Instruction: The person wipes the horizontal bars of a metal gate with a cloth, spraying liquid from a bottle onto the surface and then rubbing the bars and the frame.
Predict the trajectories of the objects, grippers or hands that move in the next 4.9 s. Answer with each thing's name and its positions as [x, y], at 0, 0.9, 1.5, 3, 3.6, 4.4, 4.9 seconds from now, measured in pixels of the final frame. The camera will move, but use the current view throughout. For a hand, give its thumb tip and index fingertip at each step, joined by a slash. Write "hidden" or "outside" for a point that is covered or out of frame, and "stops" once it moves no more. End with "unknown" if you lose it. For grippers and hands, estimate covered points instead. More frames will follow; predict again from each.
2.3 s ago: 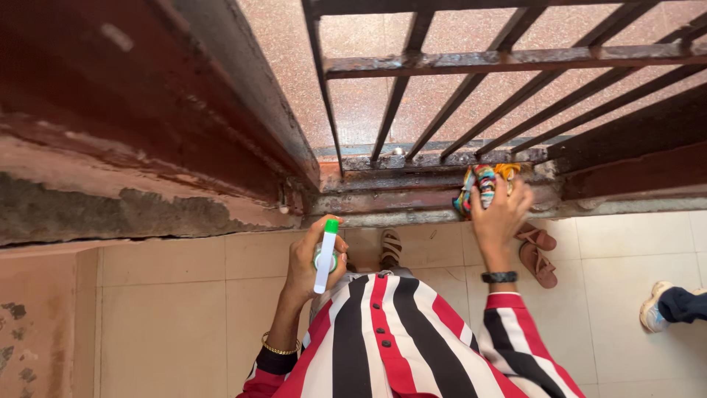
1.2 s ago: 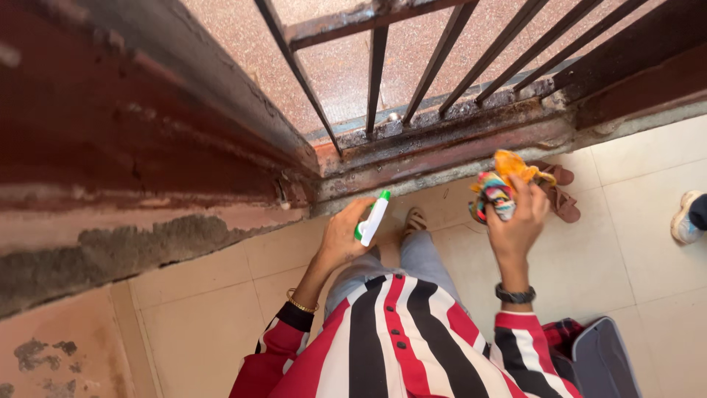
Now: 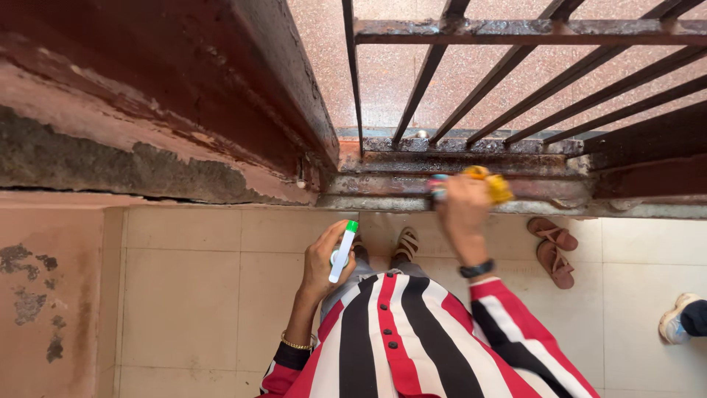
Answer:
white spray bottle with green nozzle: [342, 252] [391, 218] [365, 224] [350, 252] [374, 248] [370, 248] [368, 246]
multicolored and yellow cloth: [473, 187] [555, 209] [490, 174] [468, 179] [492, 173] [408, 177] [491, 177]
left hand: [350, 253]/[349, 221] [386, 233]/[387, 203] [367, 240]/[362, 212] [356, 259]/[352, 228] [378, 254]/[378, 222] stops
right hand: [448, 189]/[448, 183] [553, 214]/[588, 204] [472, 185]/[496, 164] [430, 182]/[433, 176] [480, 173]/[485, 168] [405, 189]/[400, 177] [467, 177]/[474, 169]

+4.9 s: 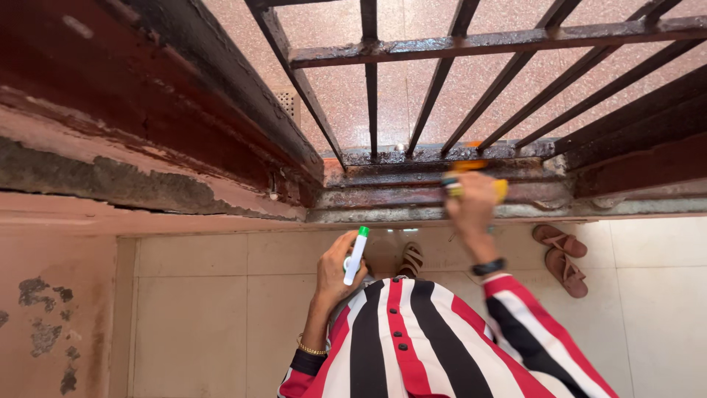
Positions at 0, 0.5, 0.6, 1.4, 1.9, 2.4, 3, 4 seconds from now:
white spray bottle with green nozzle: [355, 256] [365, 254] [371, 252] [377, 251] [378, 253] [366, 251] [368, 252] [384, 253]
multicolored and yellow cloth: [473, 184] [442, 187] [487, 181] [497, 182] [395, 194] [507, 193] [551, 197] [544, 186]
left hand: [361, 262]/[359, 232] [372, 253]/[373, 225] [377, 253]/[380, 222] [384, 253]/[389, 222] [384, 253]/[391, 224] [370, 258]/[370, 225] [367, 264]/[368, 239] [388, 260]/[392, 230]
right hand: [450, 185]/[456, 177] [444, 182]/[446, 174] [502, 181]/[502, 167] [498, 179]/[508, 170] [383, 212]/[380, 204] [512, 203]/[516, 193] [566, 211]/[567, 192] [547, 197]/[580, 177]

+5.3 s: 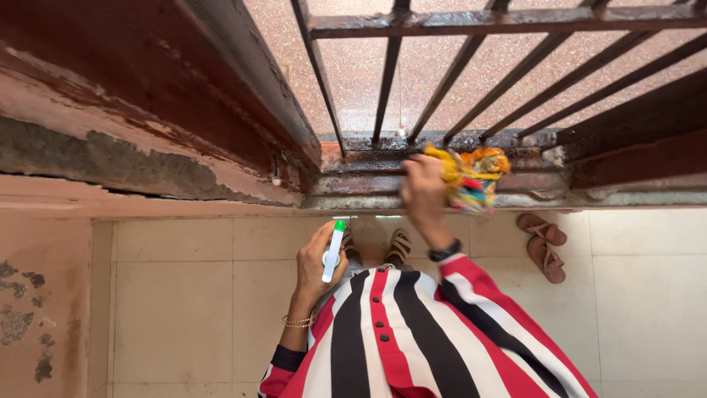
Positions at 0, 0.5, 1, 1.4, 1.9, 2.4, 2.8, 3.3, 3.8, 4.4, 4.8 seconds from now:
white spray bottle with green nozzle: [333, 252] [343, 253] [344, 255] [347, 250] [357, 246] [358, 243] [349, 237] [342, 236] [354, 239] stops
multicolored and yellow cloth: [470, 177] [470, 185] [394, 169] [522, 163] [393, 151] [385, 146] [367, 152] [366, 166] [350, 148] [376, 144] [401, 169]
left hand: [340, 250]/[336, 222] [348, 252]/[347, 222] [350, 254]/[346, 222] [354, 249]/[352, 218] [361, 250]/[361, 215] [362, 246]/[361, 212] [353, 242]/[350, 207] [348, 239]/[343, 205] [356, 244]/[354, 209] [355, 242]/[354, 207] [359, 238]/[359, 204]
right hand: [408, 175]/[408, 163] [434, 203]/[464, 171] [383, 175]/[387, 162] [494, 166]/[518, 150] [376, 165]/[378, 144] [377, 160]/[381, 128] [363, 173]/[362, 141] [350, 179]/[361, 155] [351, 156]/[343, 134] [371, 160]/[388, 123] [390, 182]/[397, 155]

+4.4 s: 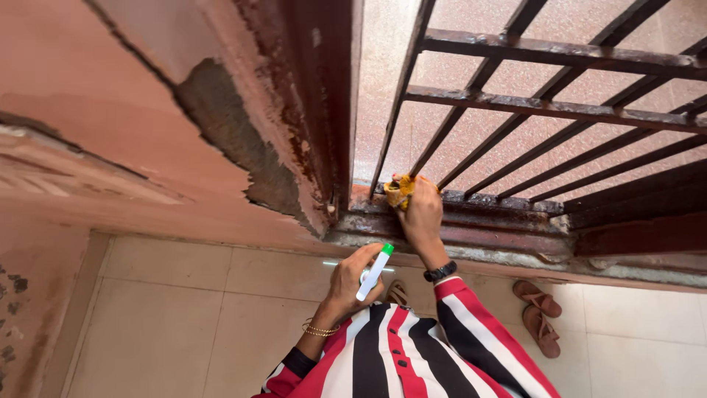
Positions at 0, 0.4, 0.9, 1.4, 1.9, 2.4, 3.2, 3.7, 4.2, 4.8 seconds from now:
white spray bottle with green nozzle: [373, 273] [376, 272] [385, 270] [382, 271] [399, 280] [397, 278] [410, 287] [374, 287] [406, 282] [493, 290]
multicolored and yellow cloth: [404, 191] [424, 217] [441, 197] [499, 208] [479, 216] [520, 208] [527, 234] [465, 229] [477, 231] [578, 306]
left hand: [376, 276]/[382, 243] [380, 273]/[385, 240] [389, 274]/[395, 240] [387, 275]/[394, 241] [399, 285]/[411, 253] [399, 284]/[411, 252] [411, 291]/[422, 259] [378, 287]/[383, 255] [408, 291]/[421, 259] [489, 302]/[502, 273]
right hand: [396, 205]/[419, 175] [412, 228]/[423, 203] [432, 207]/[447, 186] [486, 219]/[508, 198] [470, 222]/[483, 204] [499, 214]/[529, 195] [509, 245]/[532, 232] [439, 226]/[456, 213] [462, 244]/[478, 223] [596, 302]/[625, 300]

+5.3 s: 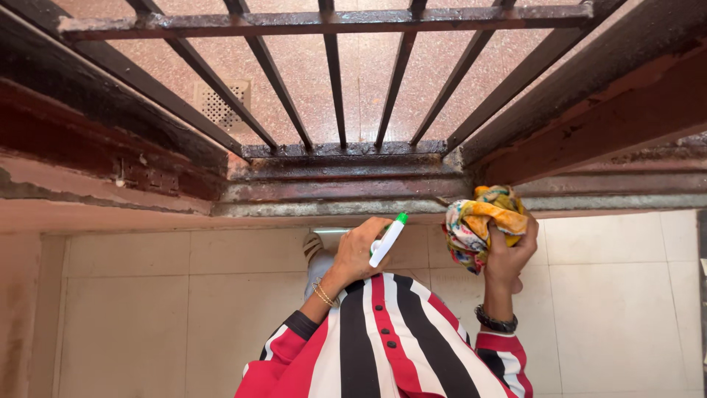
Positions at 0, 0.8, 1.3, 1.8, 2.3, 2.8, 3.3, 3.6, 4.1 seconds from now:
white spray bottle with green nozzle: [386, 241] [336, 246] [319, 240] [329, 245] [317, 238] [323, 242] [310, 226] [318, 209] [366, 179]
multicolored and yellow cloth: [485, 224] [418, 177] [427, 168] [418, 147] [446, 117] [413, 141] [444, 87] [412, 130] [429, 234]
left hand: [387, 251]/[391, 221] [342, 248]/[346, 214] [324, 246]/[330, 211] [333, 250]/[342, 215] [322, 241]/[328, 209] [328, 245]/[335, 216] [318, 227]/[330, 199] [328, 215]/[342, 183] [369, 193]/[387, 155]
right hand: [493, 219]/[513, 206] [407, 192]/[417, 168] [414, 172]/[442, 148] [409, 149]/[430, 131] [434, 101]/[463, 89] [403, 134]/[424, 127] [426, 67]/[464, 39] [400, 129]/[422, 115] [431, 222]/[446, 214]

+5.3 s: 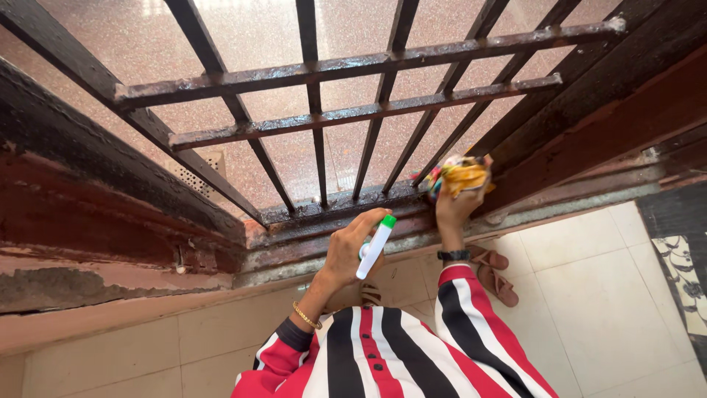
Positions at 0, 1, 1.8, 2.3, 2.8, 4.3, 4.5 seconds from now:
white spray bottle with green nozzle: [373, 249] [389, 255] [393, 259] [387, 252] [390, 254] [382, 255] [381, 258]
multicolored and yellow cloth: [458, 179] [460, 175] [614, 102] [552, 159] [693, 42] [668, 132] [705, 55]
left hand: [379, 247]/[385, 211] [391, 251]/[398, 220] [395, 264]/[405, 231] [388, 257]/[403, 222] [390, 261]/[405, 225] [387, 263]/[397, 225] [385, 263]/[396, 225]
right hand: [446, 170]/[483, 157] [439, 173]/[481, 165] [584, 113]/[606, 91] [547, 168]/[550, 152] [635, 93]/[700, 54] outside [642, 101]/[683, 73]

